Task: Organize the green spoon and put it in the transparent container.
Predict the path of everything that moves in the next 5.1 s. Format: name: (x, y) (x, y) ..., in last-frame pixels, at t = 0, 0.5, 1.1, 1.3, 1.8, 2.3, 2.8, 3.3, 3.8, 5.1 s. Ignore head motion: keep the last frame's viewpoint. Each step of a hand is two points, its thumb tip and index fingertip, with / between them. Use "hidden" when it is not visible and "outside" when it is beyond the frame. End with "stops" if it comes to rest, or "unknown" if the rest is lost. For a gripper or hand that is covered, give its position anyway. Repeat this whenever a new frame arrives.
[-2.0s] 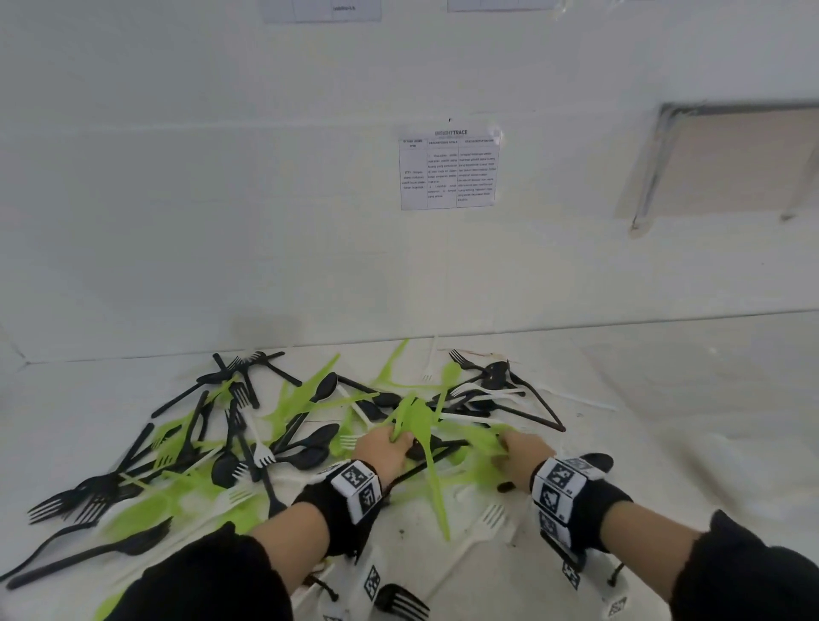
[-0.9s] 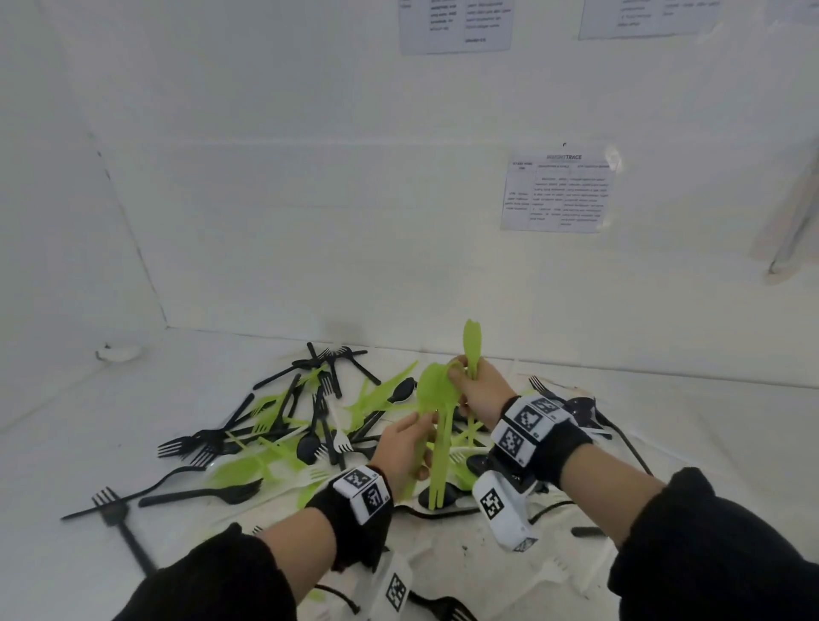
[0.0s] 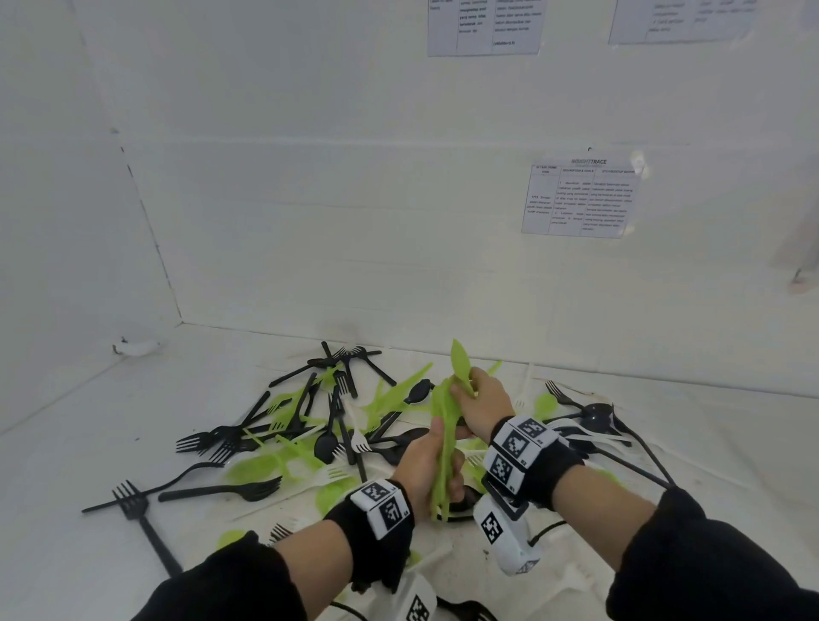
bunch of green plastic spoons: (445, 442) (428, 449) (419, 473) (409, 475) (391, 453) (419, 434) (465, 438) (473, 438) (463, 444) (416, 429)
left hand: (438, 414)/(472, 438) (430, 446)/(440, 453) (422, 450)/(440, 464) (408, 447)/(437, 469) (392, 438)/(418, 450) (422, 435)/(437, 443) (468, 428)/(476, 427) (472, 426)/(487, 429) (467, 425)/(488, 429) (419, 410)/(430, 413)
right hand: (454, 380)/(453, 388) (442, 386)/(442, 388) (428, 403)/(429, 395) (412, 407)/(416, 398) (389, 431)/(397, 453) (431, 424)/(431, 409) (478, 411)/(482, 397) (479, 418)/(485, 404) (469, 417)/(463, 401) (498, 437)/(487, 428)

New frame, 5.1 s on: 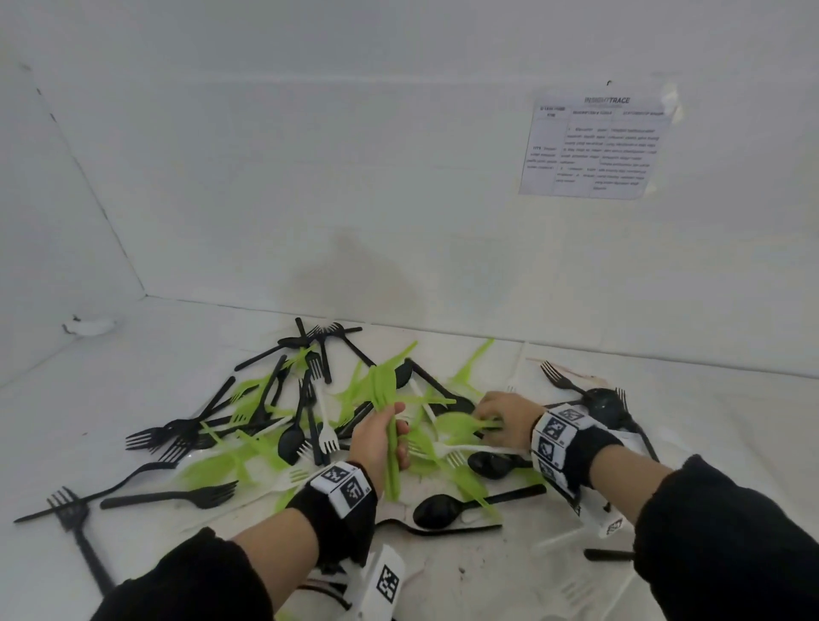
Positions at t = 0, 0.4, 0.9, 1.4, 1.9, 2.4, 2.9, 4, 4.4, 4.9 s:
bunch of green plastic spoons: (389, 428) (380, 437) (367, 448) (355, 447) (352, 447) (343, 450) (362, 446) (445, 449) (462, 456) (474, 470)
left hand: (393, 406)/(405, 410) (387, 417)/(394, 414) (373, 425)/(382, 424) (359, 425)/(370, 422) (355, 426)/(365, 423) (347, 429)/(358, 425) (362, 424)/(374, 425) (444, 442)/(457, 437) (466, 450)/(479, 449) (481, 465)/(499, 462)
right hand: (483, 433)/(472, 421) (460, 481)/(450, 455) (465, 464)/(432, 453) (423, 460)/(402, 445) (438, 378)/(452, 395) (418, 409)/(406, 404) (422, 368)/(428, 377) (452, 423)/(448, 439) (468, 428)/(456, 433) (481, 445)/(486, 432)

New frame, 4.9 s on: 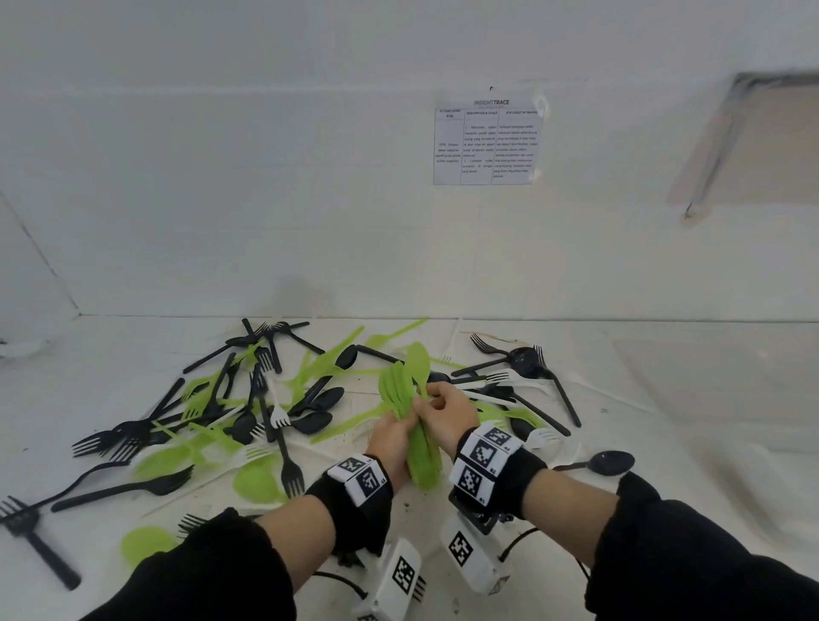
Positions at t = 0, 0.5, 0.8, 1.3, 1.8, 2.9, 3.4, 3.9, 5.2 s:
bunch of green plastic spoons: (412, 420) (420, 428) (423, 427) (416, 431) (403, 430) (296, 450) (276, 470) (215, 481) (167, 549)
left hand: (417, 413)/(432, 408) (424, 420)/(434, 411) (425, 418)/(439, 412) (422, 428)/(442, 414) (409, 405)/(420, 411) (306, 424)/(317, 429) (285, 439)/(300, 452) (215, 451)/(225, 466) (163, 507)/(188, 525)
right hand: (416, 397)/(421, 389) (428, 405)/(427, 400) (418, 413)/(416, 407) (414, 427)/(413, 416) (411, 423)/(398, 432) (398, 419)/(385, 406) (301, 417)/(276, 395) (232, 411)/(236, 396) (169, 471)/(161, 450)

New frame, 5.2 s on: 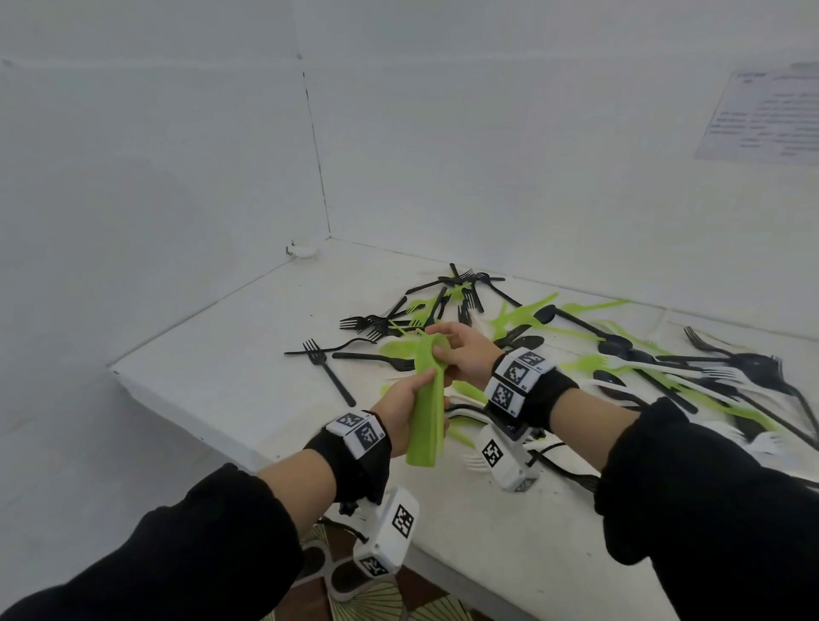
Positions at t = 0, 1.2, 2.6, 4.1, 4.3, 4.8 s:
bunch of green plastic spoons: (427, 399) (377, 354) (367, 363) (376, 371) (380, 363) (404, 362)
left hand: (434, 368)/(451, 386) (391, 340)/(391, 347) (381, 352)/(381, 353) (387, 355)/(392, 358) (394, 350)/(400, 349) (417, 356)/(420, 350)
right hand: (433, 347)/(425, 333) (494, 376)/(492, 364) (446, 455)/(429, 402) (396, 352)/(396, 360) (386, 358)/(385, 367) (420, 358)/(416, 352)

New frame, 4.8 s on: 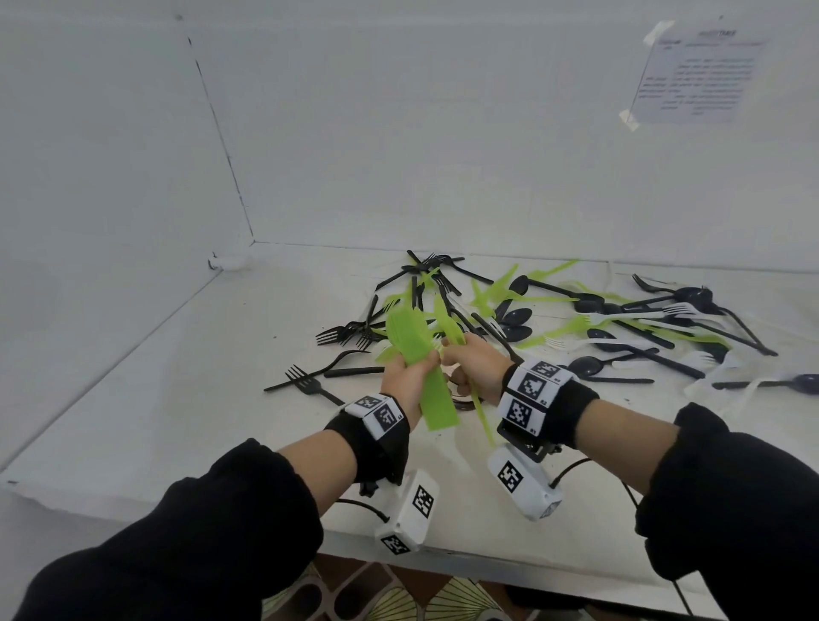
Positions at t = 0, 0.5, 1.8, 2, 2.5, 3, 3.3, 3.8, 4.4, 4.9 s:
bunch of green plastic spoons: (425, 366) (454, 356) (478, 372) (443, 355) (424, 343) (416, 341) (443, 340) (438, 349) (367, 360) (368, 366)
left hand: (436, 356)/(435, 349) (467, 344)/(465, 340) (500, 363)/(493, 354) (463, 347)/(456, 344) (442, 335)/(434, 330) (435, 334)/(426, 331) (463, 330)/(456, 329) (454, 339)/(451, 332) (386, 347)/(375, 346) (387, 354)/(378, 351)
right hand: (444, 357)/(438, 352) (472, 339)/(463, 336) (489, 342)/(478, 339) (520, 367)/(509, 360) (484, 376)/(511, 379) (501, 322)/(497, 322) (494, 304)/(498, 302) (446, 323)/(446, 326) (477, 351)/(467, 356) (469, 348)/(439, 347)

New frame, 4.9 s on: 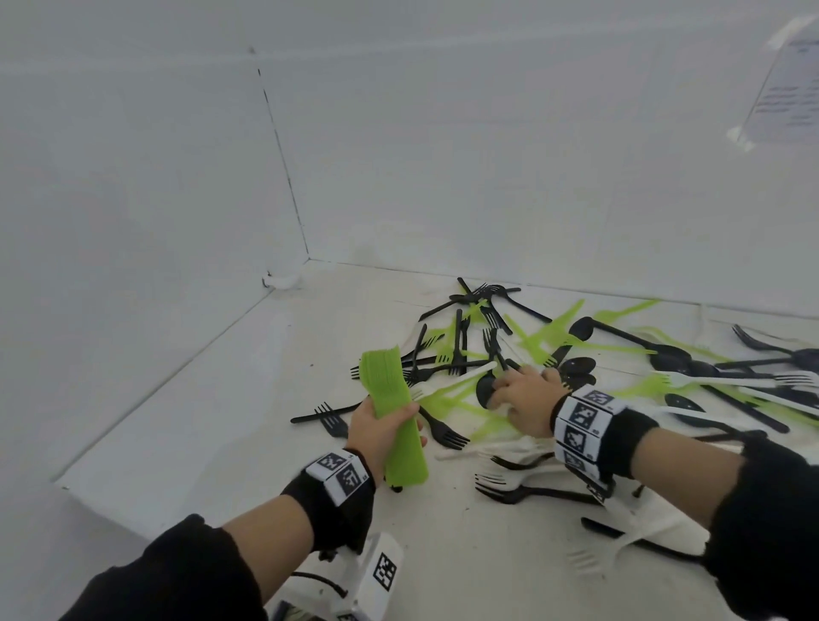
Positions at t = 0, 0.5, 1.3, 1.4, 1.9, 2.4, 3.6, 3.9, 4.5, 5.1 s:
bunch of green plastic spoons: (395, 417) (423, 404) (745, 500) (771, 509) outside outside outside outside outside outside
left hand: (417, 406)/(408, 402) (443, 395)/(433, 390) (780, 507)/(800, 488) outside/(801, 486) outside outside outside outside outside outside
right hand: (512, 406)/(479, 398) (500, 391)/(482, 394) (691, 459)/(707, 446) (727, 460)/(738, 453) outside outside outside outside outside outside

